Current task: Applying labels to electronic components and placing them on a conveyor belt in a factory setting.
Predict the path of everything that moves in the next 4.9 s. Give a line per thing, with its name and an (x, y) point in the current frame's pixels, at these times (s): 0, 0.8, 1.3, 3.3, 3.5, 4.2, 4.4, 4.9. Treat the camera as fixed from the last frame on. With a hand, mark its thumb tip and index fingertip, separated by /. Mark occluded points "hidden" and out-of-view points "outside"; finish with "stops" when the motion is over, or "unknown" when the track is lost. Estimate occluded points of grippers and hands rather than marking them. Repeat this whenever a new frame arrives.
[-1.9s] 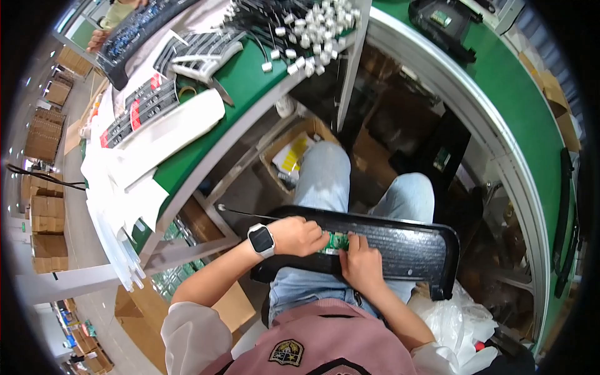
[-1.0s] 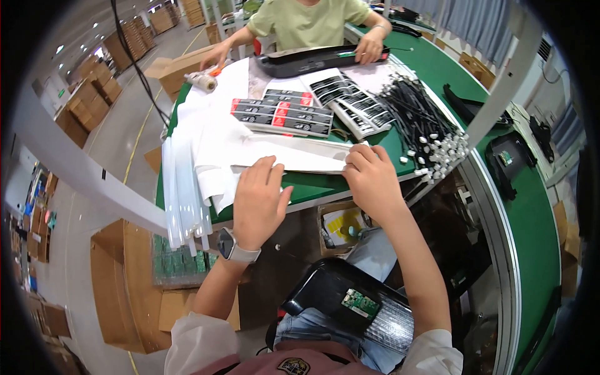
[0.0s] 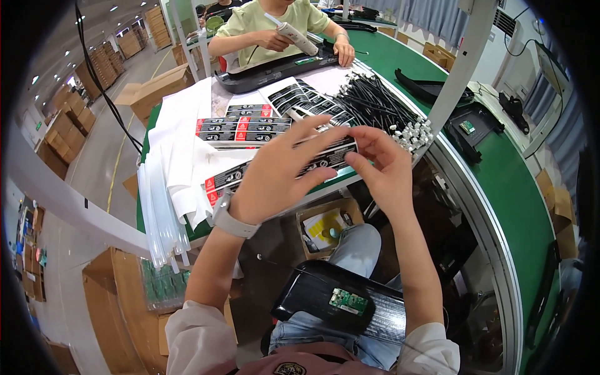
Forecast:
black plastic housing with circuit board: (347, 302) (347, 302) (347, 302) (391, 304) (386, 299) (385, 288) stops
sheet of red and black warning labels: (281, 167) (303, 193) (283, 185) (239, 130) stops
red and black warning label: hidden hidden (332, 163) (419, 298) (385, 282) (366, 276) (367, 275) (362, 277)
left hand: (327, 167)/(337, 127) (331, 174)/(336, 159) (317, 132)/(319, 130) (348, 283)/(367, 268) (347, 290)/(367, 269) (351, 259)/(340, 259) (350, 261)/(339, 260) (345, 263)/(326, 257)
right hand: (348, 157)/(348, 131) (345, 175)/(349, 152) (354, 172)/(360, 171) (444, 312)/(447, 307) (414, 300)/(414, 297) (388, 285)/(390, 287) stops

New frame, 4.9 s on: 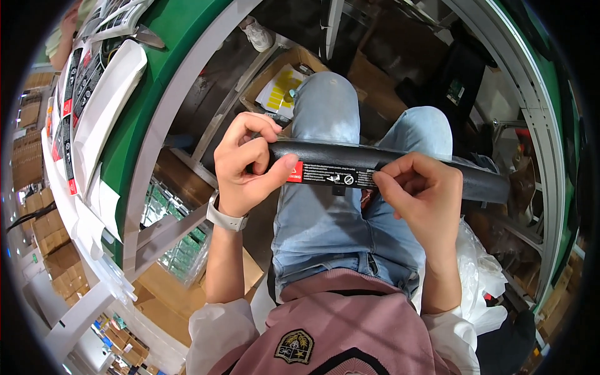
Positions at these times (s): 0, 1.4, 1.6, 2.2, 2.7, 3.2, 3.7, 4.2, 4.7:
black plastic housing with circuit board: (380, 169) (402, 161) (363, 120) hidden hidden hidden hidden hidden hidden
red and black warning label: (332, 175) (316, 174) (238, 139) hidden hidden hidden hidden hidden hidden
left hand: (293, 161)/(256, 171) (283, 193)/(278, 163) (211, 164)/(225, 154) unknown

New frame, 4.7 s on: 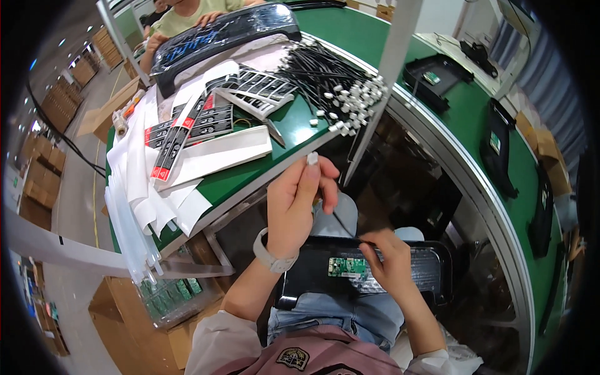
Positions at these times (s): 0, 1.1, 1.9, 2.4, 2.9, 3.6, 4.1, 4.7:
black plastic housing with circuit board: (361, 269) (364, 271) (370, 273) (360, 267) (367, 270) (367, 270) (367, 270) (373, 269)
sheet of red and black warning labels: (185, 129) (185, 129) (185, 129) (185, 134) (246, 165) (292, 179) (197, 129) (204, 129)
red and black warning label: hidden hidden hidden hidden (245, 229) (286, 234) (375, 183) (417, 216)
black cable with white connectors: (339, 221) (258, 257) (291, 246) (288, 246) (288, 246) (288, 246) (288, 246) hidden
left hand: (311, 163)/(332, 171) (316, 266)/(319, 260) (340, 264)/(340, 259) (182, 137)/(164, 135) (246, 182)/(249, 160) (290, 190)/(292, 163) (182, 115)/(170, 99) (317, 242)/(312, 246)
right hand: (363, 244)/(367, 237) (340, 272)/(344, 271) (356, 264)/(364, 261) (354, 254)/(356, 247) (273, 191)/(268, 173) (308, 203)/(312, 185) (374, 228)/(390, 191) (416, 276)/(427, 248)

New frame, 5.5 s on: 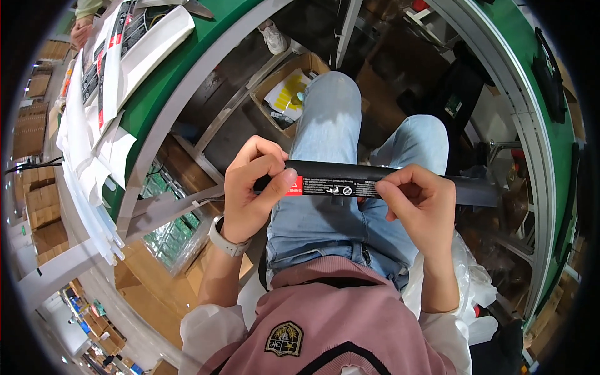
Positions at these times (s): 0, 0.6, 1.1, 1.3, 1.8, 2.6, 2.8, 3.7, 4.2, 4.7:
black plastic housing with circuit board: (373, 180) (365, 192) (370, 192) (373, 188) (392, 168) outside outside outside stops
black plastic housing with circuit board: (548, 80) (548, 80) (548, 80) (548, 80) (548, 80) hidden hidden (473, 52) (364, 189) (364, 192)
red and black warning label: (334, 187) (328, 199) (325, 199) (322, 194) (319, 157) hidden hidden hidden hidden hidden
black cable with white connectors: hidden hidden hidden hidden hidden (286, 102) outside hidden hidden hidden
left hand: (293, 177)/(278, 182) (287, 186)/(265, 194) (286, 187)/(257, 196) (286, 182)/(257, 191) (281, 168)/(297, 140) (298, 76)/(315, 53) outside (436, 66)/(454, 37) (373, 166)/(376, 156) (287, 135)/(293, 132)
right hand: (381, 185)/(384, 189) (370, 195)/(376, 198) (368, 196)/(377, 198) (363, 203)/(384, 175) (459, 16)/(467, 5) unknown

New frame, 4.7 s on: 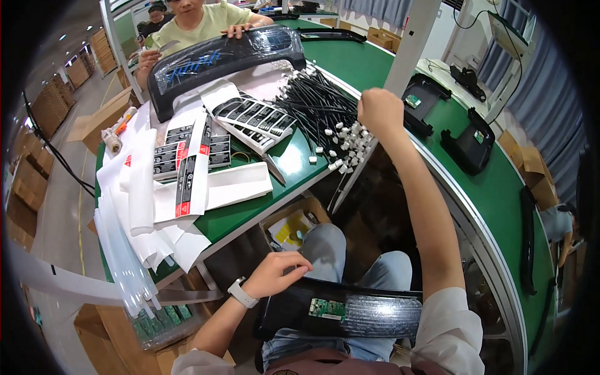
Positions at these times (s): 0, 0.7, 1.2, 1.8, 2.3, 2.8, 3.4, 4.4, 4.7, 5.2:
sheet of red and black warning labels: (195, 161) (195, 161) (195, 161) (195, 161) (195, 161) (195, 161) (184, 159) (242, 192) (247, 195) (257, 179)
red and black warning label: hidden hidden hidden hidden hidden hidden hidden (238, 229) (239, 229) (264, 204)
black cable with white connectors: (354, 105) (332, 263) (294, 282) (255, 282) (260, 271) (292, 281) stops
left hand: (308, 270)/(311, 268) (313, 202)/(328, 211) (353, 305)/(360, 293) (305, 304)/(304, 302) (305, 305)/(311, 300) (269, 230)/(264, 218) (192, 170)/(176, 150) (231, 187)/(235, 175) (237, 187)/(240, 176) (237, 169)/(235, 160)
right hand: (366, 105)/(366, 104) (358, 285)/(360, 277) (366, 302)/(367, 305) (339, 311)/(343, 310) (340, 311)/(343, 303) (352, 301)/(354, 298) (268, 220)/(262, 210) (251, 200)/(253, 189) (254, 198)/(255, 183) (285, 206)/(295, 202)

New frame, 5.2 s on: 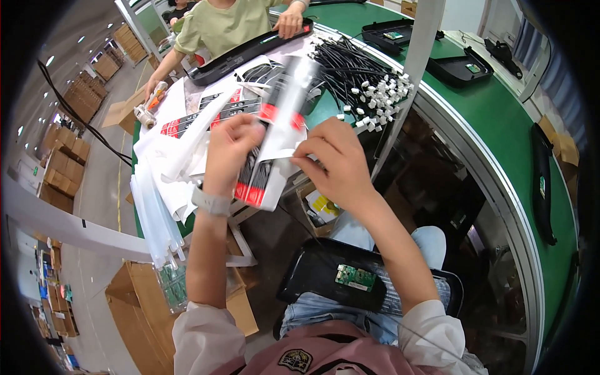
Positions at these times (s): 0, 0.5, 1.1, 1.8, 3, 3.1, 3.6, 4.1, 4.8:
black plastic housing with circuit board: (367, 280) (370, 283) (394, 259) (385, 272) (391, 271) (405, 270) (381, 255) (355, 264) (439, 137)
black plastic housing with circuit board: (461, 67) (461, 67) (461, 67) (461, 67) (461, 67) (461, 67) (461, 67) (428, 34) hidden
sheet of red and black warning labels: (277, 136) (227, 121) stops
red and black warning label: (278, 155) (404, 215) (396, 267) (358, 268) (348, 263) (348, 259) (331, 235) hidden hidden
black cable with white connectors: (311, 234) (311, 234) hidden hidden hidden hidden hidden hidden (345, 219)
left hand: (257, 127)/(255, 120) (326, 209)/(325, 182) (340, 237)/(345, 233) (334, 261)/(320, 263) (329, 255)/(322, 250) (331, 253)/(334, 244) (301, 233)/(322, 223) (269, 250)/(274, 243) (375, 174)/(383, 162)
right hand: (300, 157)/(309, 152) (400, 272)/(408, 238) (421, 280)/(432, 269) (385, 275)/(393, 276) (366, 285)/(379, 258) (361, 286)/(369, 257) (455, 99)/(457, 90) (405, 63)/(414, 59) unknown

